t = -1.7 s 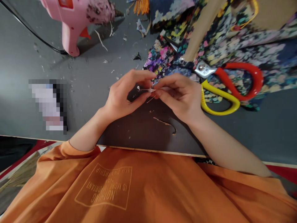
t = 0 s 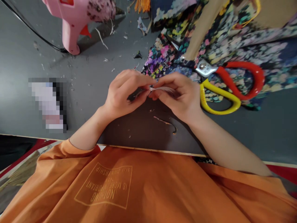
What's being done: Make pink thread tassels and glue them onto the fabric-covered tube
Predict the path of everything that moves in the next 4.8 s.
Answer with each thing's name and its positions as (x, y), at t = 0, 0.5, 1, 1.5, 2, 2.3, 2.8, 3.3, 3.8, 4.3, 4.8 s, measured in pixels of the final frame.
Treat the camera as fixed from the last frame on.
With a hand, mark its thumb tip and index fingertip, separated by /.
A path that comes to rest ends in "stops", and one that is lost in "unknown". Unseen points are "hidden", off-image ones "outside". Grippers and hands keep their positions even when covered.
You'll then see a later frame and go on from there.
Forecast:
left hand: (150, 93)/(154, 84) (149, 92)/(156, 84) (152, 96)/(156, 85) (149, 91)/(154, 88) (141, 80)/(142, 80) (142, 82)/(139, 79) (138, 75)/(139, 71) (137, 75)/(142, 69) (148, 91)/(151, 86) (149, 92)/(150, 87) (148, 94)/(155, 88)
right hand: (155, 92)/(154, 88) (156, 91)/(152, 90) (157, 90)/(152, 89) (156, 90)/(153, 89) (155, 90)/(153, 90) (156, 89)/(153, 89) (157, 87)/(154, 88) (158, 87)/(155, 87) (156, 88)/(153, 88) (154, 91)/(151, 90) (154, 91)/(151, 91)

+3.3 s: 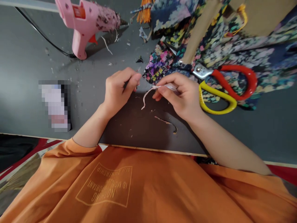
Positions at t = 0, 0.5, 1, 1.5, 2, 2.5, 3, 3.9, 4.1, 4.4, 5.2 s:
left hand: (139, 77)/(143, 71) (149, 92)/(152, 87) (150, 93)/(151, 88) (149, 94)/(156, 88) (147, 91)/(148, 91) (145, 94)/(154, 85) (142, 84)/(147, 87) (145, 86)/(146, 89) (149, 95)/(154, 85) (150, 94)/(152, 88) (149, 91)/(148, 93)
right hand: (158, 87)/(156, 88) (157, 88)/(154, 89) (155, 92)/(152, 90) (155, 92)/(152, 92) (154, 95)/(152, 88) (157, 89)/(154, 89) (155, 91)/(154, 92) (154, 93)/(154, 90) stops

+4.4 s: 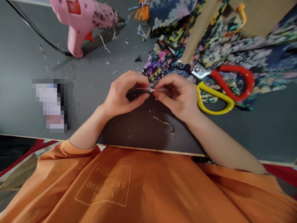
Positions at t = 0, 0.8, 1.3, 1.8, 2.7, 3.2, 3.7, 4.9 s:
left hand: (149, 95)/(150, 89) (148, 92)/(146, 93) (147, 93)/(146, 94) (148, 92)/(148, 94) (148, 92)/(148, 91) (149, 94)/(152, 89) (147, 93)/(148, 91) (147, 92)/(143, 94)

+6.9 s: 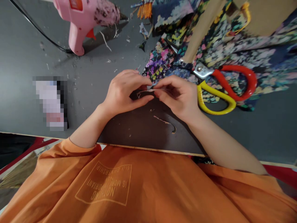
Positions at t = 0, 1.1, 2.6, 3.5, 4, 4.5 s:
pink thread tassel: (153, 90) (152, 81) (147, 110) stops
floral fabric-covered cardboard tube: (198, 33) (198, 33) (189, 70) (184, 76) (183, 75) (183, 79)
left hand: (150, 96)/(150, 90) (142, 79)/(146, 73) (151, 100)/(147, 102) (146, 87)/(151, 81) (146, 86)/(149, 81) (148, 87)/(142, 87)
right hand: (154, 91)/(152, 91) (222, 41)/(212, 43) (165, 77)/(164, 75) (160, 84)/(156, 82) (159, 84)/(155, 80) (156, 85)/(152, 82)

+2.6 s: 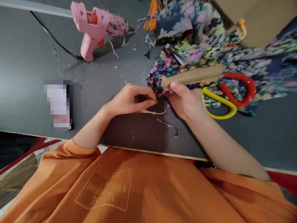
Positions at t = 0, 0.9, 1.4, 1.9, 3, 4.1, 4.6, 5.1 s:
floral fabric-covered cardboard tube: (193, 77) (187, 82) (186, 81) (187, 84) (190, 81) (188, 86) (188, 82) (190, 84)
left hand: (156, 103)/(152, 105) (151, 91)/(155, 86) (150, 90)/(153, 86) (153, 92)/(146, 91) (154, 91)/(156, 86) (154, 86)/(154, 86) (156, 88)/(156, 89) (154, 85)/(153, 87)
right hand: (170, 82)/(168, 80) (164, 88)/(160, 87) (163, 88)/(160, 85) (161, 90)/(156, 86) (164, 88)/(160, 86) (162, 91)/(158, 84) unknown

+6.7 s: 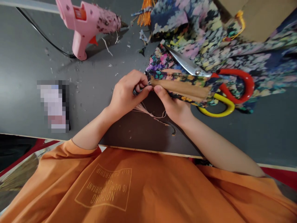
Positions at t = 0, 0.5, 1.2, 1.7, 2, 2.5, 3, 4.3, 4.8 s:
pink thread tassel: (148, 112) (148, 112) (148, 112) (148, 112) (148, 112) (148, 112) (150, 114) (138, 75) (136, 78)
floral fabric-covered cardboard tube: (181, 89) (182, 87) (185, 81) (192, 75) (197, 70) (199, 69) (203, 67) (160, 85) (160, 81)
left hand: (149, 86)/(145, 88) (152, 90)/(144, 93) (149, 83)/(142, 87) (153, 89)/(150, 88) (152, 90)/(149, 95) (139, 83)/(140, 46) (154, 121)/(153, 113) (139, 75)/(141, 75) (136, 77)/(142, 79)
right hand: (155, 88)/(149, 82) (155, 88)/(152, 81) (159, 89)/(156, 85) (167, 78)/(164, 80) (171, 72)/(172, 81) (176, 68)/(175, 79) (184, 61)/(171, 74) (161, 84)/(160, 86) (151, 97)/(161, 66)

